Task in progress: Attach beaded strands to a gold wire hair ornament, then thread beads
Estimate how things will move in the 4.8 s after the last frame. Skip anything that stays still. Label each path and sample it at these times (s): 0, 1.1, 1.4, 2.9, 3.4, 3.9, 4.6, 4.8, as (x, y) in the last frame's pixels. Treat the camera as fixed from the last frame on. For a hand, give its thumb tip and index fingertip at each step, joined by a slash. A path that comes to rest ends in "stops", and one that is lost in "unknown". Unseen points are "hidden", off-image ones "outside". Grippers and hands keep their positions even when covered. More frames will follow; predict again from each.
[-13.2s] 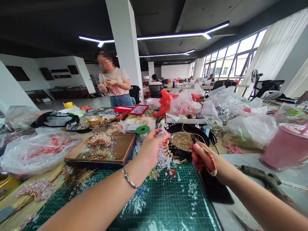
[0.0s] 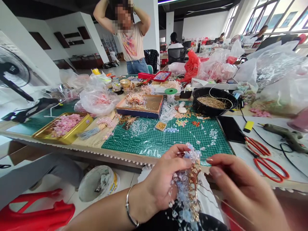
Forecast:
gold wire hair ornament with pale blue beads: (189, 183) (187, 190) (191, 188) hidden hidden (172, 170) (172, 172) (172, 173)
red-handled scissors with a pale wrapped grip: (255, 146) (255, 146) (255, 146) hidden hidden (213, 175) (206, 169) (206, 169)
left hand: (193, 162)/(188, 151) (201, 174)/(195, 160) (194, 166)/(191, 153) outside/(10, 80) unknown

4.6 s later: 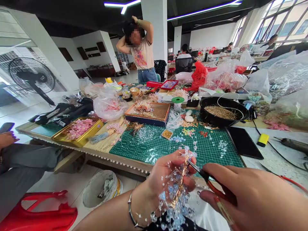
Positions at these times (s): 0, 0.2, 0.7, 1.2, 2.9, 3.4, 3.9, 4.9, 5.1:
gold wire hair ornament with pale blue beads: (179, 186) (179, 187) (179, 191) (181, 199) (184, 173) (188, 159) (184, 179) (188, 196) (188, 194)
red-handled scissors with a pale wrapped grip: (214, 186) (215, 186) (217, 190) (220, 194) hidden hidden hidden (261, 178) (261, 178)
left hand: (184, 160)/(190, 159) (185, 162)/(190, 160) (183, 163)/(191, 161) (187, 170)/(190, 165) (187, 161)/(186, 158) (185, 166)/(187, 156) (188, 165)/(183, 156) (195, 170)/(190, 160) (196, 171)/(191, 160)
right hand: (206, 187)/(207, 180) (206, 187)/(207, 181) (206, 196)/(209, 183) (206, 196)/(210, 188) unknown

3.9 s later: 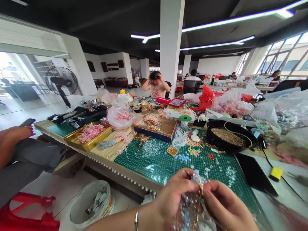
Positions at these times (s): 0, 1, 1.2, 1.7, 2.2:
gold wire hair ornament with pale blue beads: (193, 202) (197, 222) (197, 219) (195, 226) outside
left hand: (198, 187)/(192, 178) (205, 193)/(199, 182) (206, 195)/(200, 183) (209, 204)/(199, 187) (205, 211)/(198, 191)
right hand: (203, 189)/(203, 199) (218, 225)/(213, 197) (213, 215)/(206, 205) (233, 229)/(215, 218) (228, 222)/outside

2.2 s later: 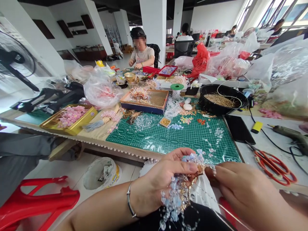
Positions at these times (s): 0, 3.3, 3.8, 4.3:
gold wire hair ornament with pale blue beads: (185, 186) (177, 156) (195, 123) (217, 111)
red-handled scissors with a pale wrapped grip: (267, 162) (267, 162) (278, 154) (253, 124)
left hand: (197, 169)/(191, 152) (189, 147)/(184, 136) (209, 114)/(199, 103) (225, 103)/(223, 99)

